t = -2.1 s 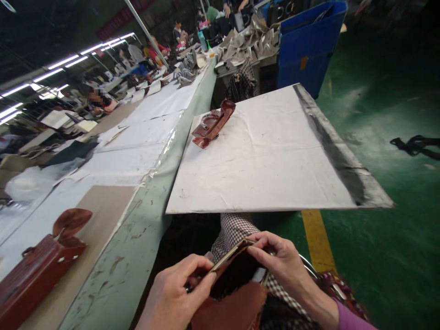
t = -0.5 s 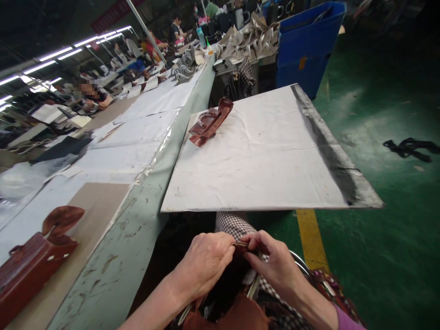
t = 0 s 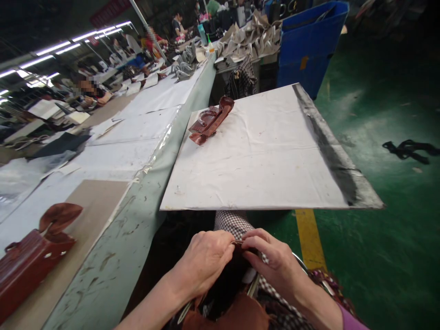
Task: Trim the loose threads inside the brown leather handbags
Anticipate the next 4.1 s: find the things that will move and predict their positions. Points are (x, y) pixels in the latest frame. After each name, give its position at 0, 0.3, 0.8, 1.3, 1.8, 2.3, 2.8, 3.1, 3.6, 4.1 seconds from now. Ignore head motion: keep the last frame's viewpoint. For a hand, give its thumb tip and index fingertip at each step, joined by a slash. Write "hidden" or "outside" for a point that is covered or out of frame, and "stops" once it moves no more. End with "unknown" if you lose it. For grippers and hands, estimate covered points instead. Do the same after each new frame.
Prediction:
brown leather handbag: (228, 295) (227, 293) (224, 292) (224, 293) (227, 294) (222, 294) outside (271, 327) (262, 311) (246, 306)
left hand: (231, 243)/(232, 256) (229, 245)/(230, 258) (229, 245)/(234, 255) (230, 245)/(234, 254) (241, 245)/(237, 257) (243, 245)/(244, 252) (186, 271)/(190, 289) (180, 286)/(185, 314) outside/(214, 327) outside
right hand: (248, 253)/(240, 252) (243, 255)/(240, 256) (247, 251)/(249, 260) (248, 247)/(259, 256) (249, 247)/(249, 249) (258, 262)/(248, 261) (199, 285)/(185, 216) (230, 293)/(195, 258) (217, 251)/(199, 242) (221, 263)/(196, 252)

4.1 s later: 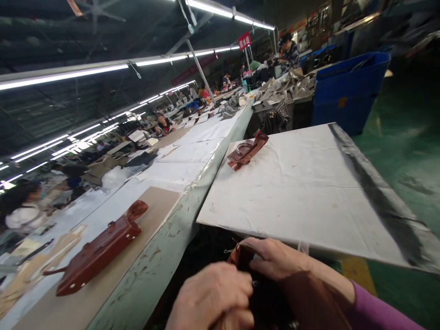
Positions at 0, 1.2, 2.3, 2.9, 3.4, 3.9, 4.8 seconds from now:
brown leather handbag: (278, 298) (269, 295) (260, 280) (277, 282) (279, 282) (284, 286) (284, 280)
left hand: (243, 308)/(251, 305) (251, 260)/(254, 250) (244, 251)/(249, 238) (258, 244)/(258, 251) (264, 234)/(262, 243) stops

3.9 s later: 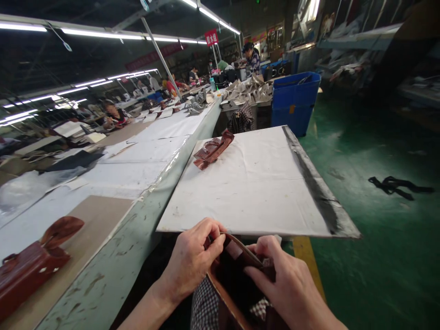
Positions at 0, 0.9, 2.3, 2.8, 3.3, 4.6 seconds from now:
brown leather handbag: (239, 289) (238, 283) (229, 280) (230, 280) (230, 280) (236, 287)
left hand: (222, 235)/(219, 248) (222, 238)/(217, 249) (221, 248)/(220, 258) (221, 249)/(218, 262) (221, 240)/(218, 255) (218, 257)/(227, 258)
right hand: (253, 269)/(256, 258) (256, 262)/(254, 267) (234, 247)/(227, 253) (238, 247)/(223, 244) (237, 248)/(227, 252) (232, 248)/(225, 259)

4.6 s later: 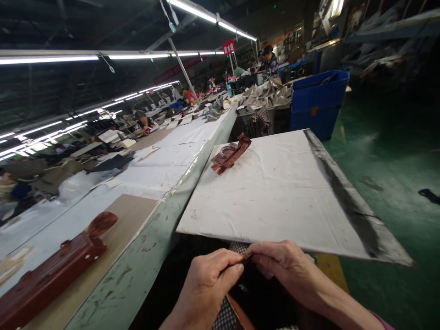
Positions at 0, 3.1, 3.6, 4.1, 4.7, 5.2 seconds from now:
brown leather handbag: (260, 301) hidden outside (219, 326) (257, 278) (268, 293)
left hand: (241, 266)/(250, 268) outside outside/(201, 313) (205, 300)/(213, 296) (253, 253)/(253, 260) (259, 270)/(261, 267)

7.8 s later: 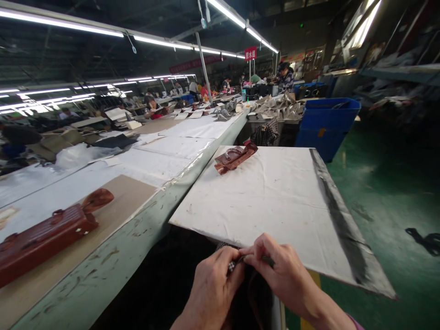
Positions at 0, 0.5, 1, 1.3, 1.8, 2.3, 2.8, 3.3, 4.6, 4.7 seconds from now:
brown leather handbag: (253, 298) (253, 294) (244, 305) (247, 311) (237, 314) outside outside outside (246, 321) (246, 320)
left hand: (245, 261)/(248, 265) (245, 256)/(246, 265) (240, 247)/(244, 256) (227, 249)/(225, 266) (212, 283)/(221, 265) (236, 286)/(240, 284) (249, 268)/(250, 278) (251, 271)/(249, 283) (243, 277)/(253, 284) (242, 275)/(253, 283)
right hand: (248, 255)/(258, 261) (258, 246)/(255, 238) (263, 270)/(250, 260) outside (259, 305)/(261, 305) (257, 316)/(254, 292) (265, 309)/(258, 279) (273, 311)/(261, 284) (257, 287)/(242, 262) (257, 287)/(241, 261)

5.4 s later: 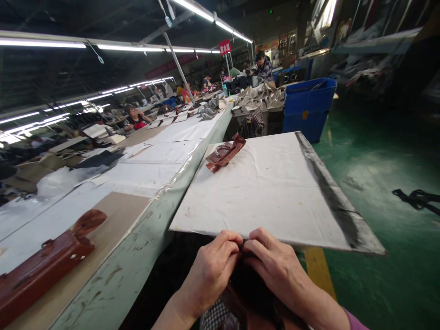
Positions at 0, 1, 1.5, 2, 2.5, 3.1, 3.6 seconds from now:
brown leather handbag: (251, 298) (252, 295) (251, 300) (255, 301) (243, 297) (241, 295) (241, 300)
left hand: (238, 252)/(246, 260) (238, 254)/(240, 263) (238, 255)/(227, 265) (235, 255)/(220, 253) (222, 273)/(219, 265) (219, 269)/(222, 266) (227, 270)/(228, 265)
right hand: (249, 256)/(245, 256) (250, 257)/(255, 265) (248, 260)/(258, 255) (268, 280)/(245, 262) (236, 259)/(225, 256) (238, 256)/(231, 254) (234, 260)/(236, 265)

